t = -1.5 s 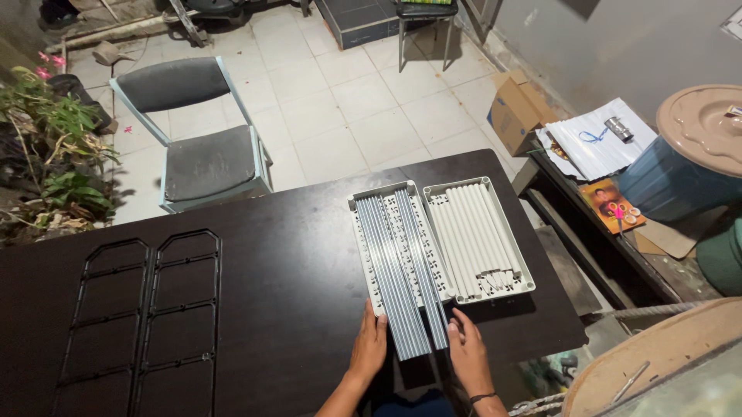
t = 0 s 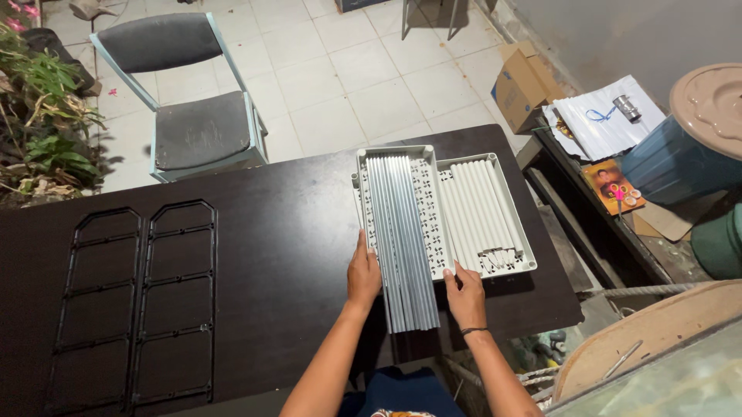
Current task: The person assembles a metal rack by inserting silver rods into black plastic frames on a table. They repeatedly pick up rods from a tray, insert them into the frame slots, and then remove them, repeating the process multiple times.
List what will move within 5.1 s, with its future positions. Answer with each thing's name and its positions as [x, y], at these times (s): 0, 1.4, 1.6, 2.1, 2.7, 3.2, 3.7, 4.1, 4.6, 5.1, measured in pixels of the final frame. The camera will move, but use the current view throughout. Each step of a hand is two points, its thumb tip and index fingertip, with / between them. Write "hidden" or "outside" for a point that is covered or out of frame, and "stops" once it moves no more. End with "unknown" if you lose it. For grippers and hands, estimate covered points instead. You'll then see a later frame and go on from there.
narrow white perforated tray: [402, 215] [315, 240] [314, 241] [320, 241] [330, 231] [332, 230] [324, 233] [314, 257] [309, 284] [320, 286]
wide white perforated tray: hidden [397, 210] [397, 210] [397, 210] [397, 210] [397, 210] [389, 199] [365, 194] [340, 207] [345, 206]
left hand: [370, 248]/[361, 229] [279, 276]/[277, 259] [281, 273]/[277, 257] [288, 274]/[281, 258] [298, 265]/[291, 247] [301, 267]/[286, 247] [302, 277]/[292, 252] [311, 316]/[305, 292] [286, 335]/[282, 294] [283, 328]/[248, 286]
right hand: [446, 270]/[455, 259] [352, 290]/[359, 274] [350, 289]/[357, 273] [356, 290]/[366, 275] [348, 307]/[356, 307] [378, 284]/[408, 268] [379, 256]/[370, 237] [376, 260]/[363, 240] [374, 253]/[363, 243] [364, 242]/[369, 242]

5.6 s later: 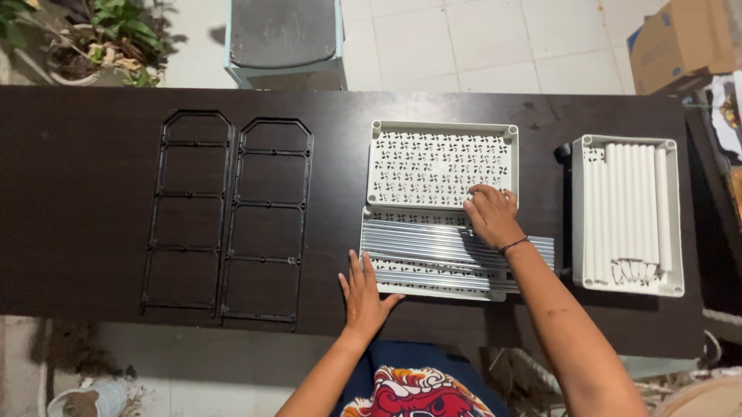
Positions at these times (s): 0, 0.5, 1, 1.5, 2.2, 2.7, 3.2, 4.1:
wide white perforated tray: [443, 167] [440, 161] [430, 160] stops
silver metal rod: hidden hidden hidden [454, 218] [455, 196] [456, 185] stops
left hand: [402, 297]/[362, 255] [412, 289]/[370, 253] [387, 261]/[377, 238] [401, 223]/[402, 214] [402, 201]/[403, 193] [397, 188]/[399, 183] [408, 214]/[408, 205] [411, 222]/[411, 214]
right hand: [469, 206]/[473, 209] [469, 209]/[469, 195] [477, 243]/[477, 237] [489, 222]/[486, 215] [498, 202]/[497, 197] [486, 186]/[486, 182] [484, 209]/[480, 195] [478, 224]/[479, 219]

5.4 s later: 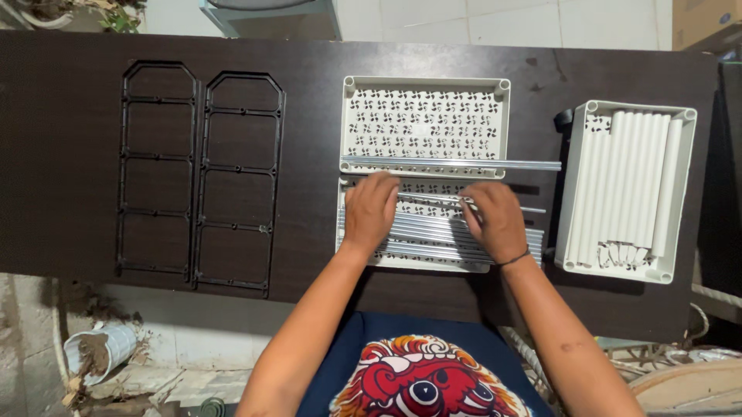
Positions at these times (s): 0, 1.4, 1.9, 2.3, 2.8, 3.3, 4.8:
silver metal rod: [445, 199] [451, 152] [447, 149] [447, 149] [447, 149] hidden hidden
silver metal rod: hidden hidden hidden hidden [441, 215] [462, 178] [449, 153]
left hand: [396, 193]/[397, 182] [394, 152]/[402, 144] [401, 156]/[398, 136] [389, 217]/[391, 209] [382, 210]/[383, 204] [387, 171]/[387, 157] [384, 224]/[385, 213]
right hand: [464, 204]/[466, 194] [477, 157]/[470, 148] [475, 156]/[467, 139] [445, 217]/[445, 205] [445, 219]/[446, 212] [466, 183]/[467, 176] [449, 229]/[450, 222]

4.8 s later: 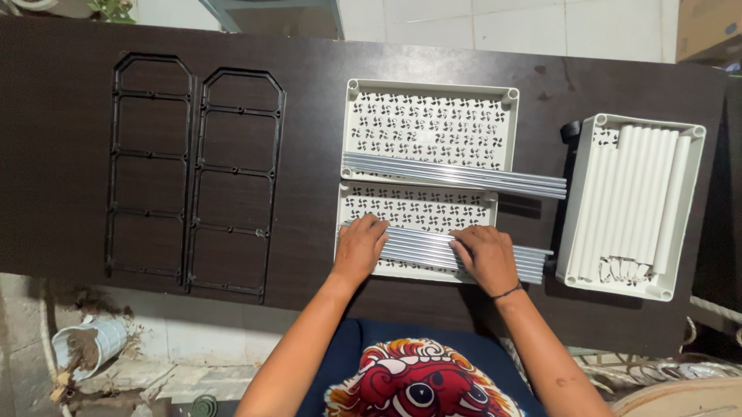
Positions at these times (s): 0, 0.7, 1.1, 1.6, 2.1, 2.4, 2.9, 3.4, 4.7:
silver metal rod: [446, 237] [468, 171] [457, 154] [457, 151] [457, 151] hidden hidden hidden hidden
silver metal rod: hidden hidden hidden hidden [446, 231] [459, 219] [460, 142] [457, 145] [455, 148]
left hand: [386, 237]/[387, 226] [393, 168]/[393, 152] [403, 165]/[387, 145] [394, 211]/[394, 196] [385, 228]/[386, 221] [389, 214]/[389, 206] [405, 152]/[391, 128] [402, 158]/[387, 135] [399, 184]/[401, 174]
right hand: [452, 244]/[454, 237] [476, 179]/[474, 170] [463, 157]/[461, 151] [459, 197]/[456, 185] [456, 235]/[457, 231] [471, 226]/[472, 219] [471, 148]/[470, 140] [469, 145]/[466, 141] [482, 196]/[483, 187]

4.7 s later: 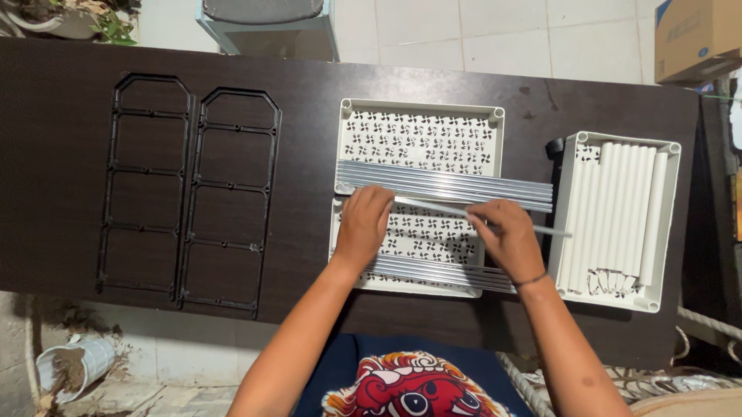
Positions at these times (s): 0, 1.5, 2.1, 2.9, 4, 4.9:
silver metal rod: [454, 211] [440, 164] hidden hidden hidden hidden
silver metal rod: hidden [427, 253] [454, 178] [445, 158] [444, 158] [444, 126]
silver metal rod: hidden hidden hidden hidden [451, 201] [442, 159]
left hand: [391, 206]/[392, 196] [380, 252]/[378, 247] [397, 172]/[398, 162] [395, 177]/[386, 156] [396, 195]/[397, 188] [392, 172]/[384, 150]
right hand: [470, 219]/[471, 210] [438, 259]/[438, 255] [466, 184]/[468, 179] [461, 172]/[456, 157] [459, 206]/[461, 200] [448, 151]/[457, 119]

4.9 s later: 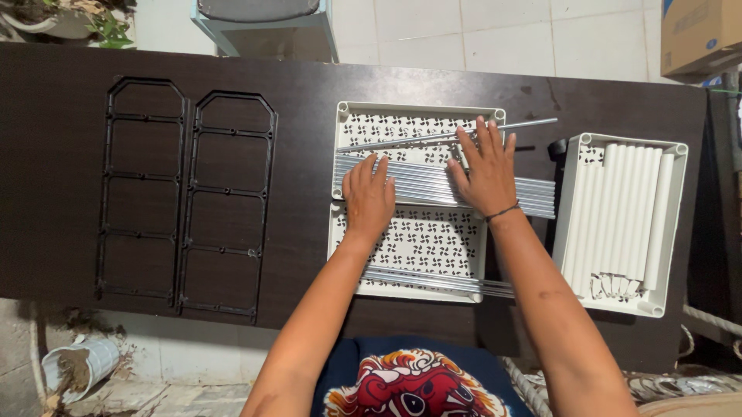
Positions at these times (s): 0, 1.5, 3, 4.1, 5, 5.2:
silver metal rod: hidden [433, 281] [446, 169] hidden hidden hidden
silver metal rod: hidden hidden hidden [450, 235] [443, 152] [442, 149]
left hand: [393, 182]/[385, 160] [380, 273]/[380, 270] [374, 240]/[370, 219] [381, 225]/[382, 219] [398, 168]/[381, 140] [396, 166]/[380, 141]
right hand: [450, 161]/[460, 128] [441, 283]/[442, 278] [451, 211]/[454, 196] [463, 244]/[461, 233] [459, 155]/[455, 147] [460, 155]/[454, 148]

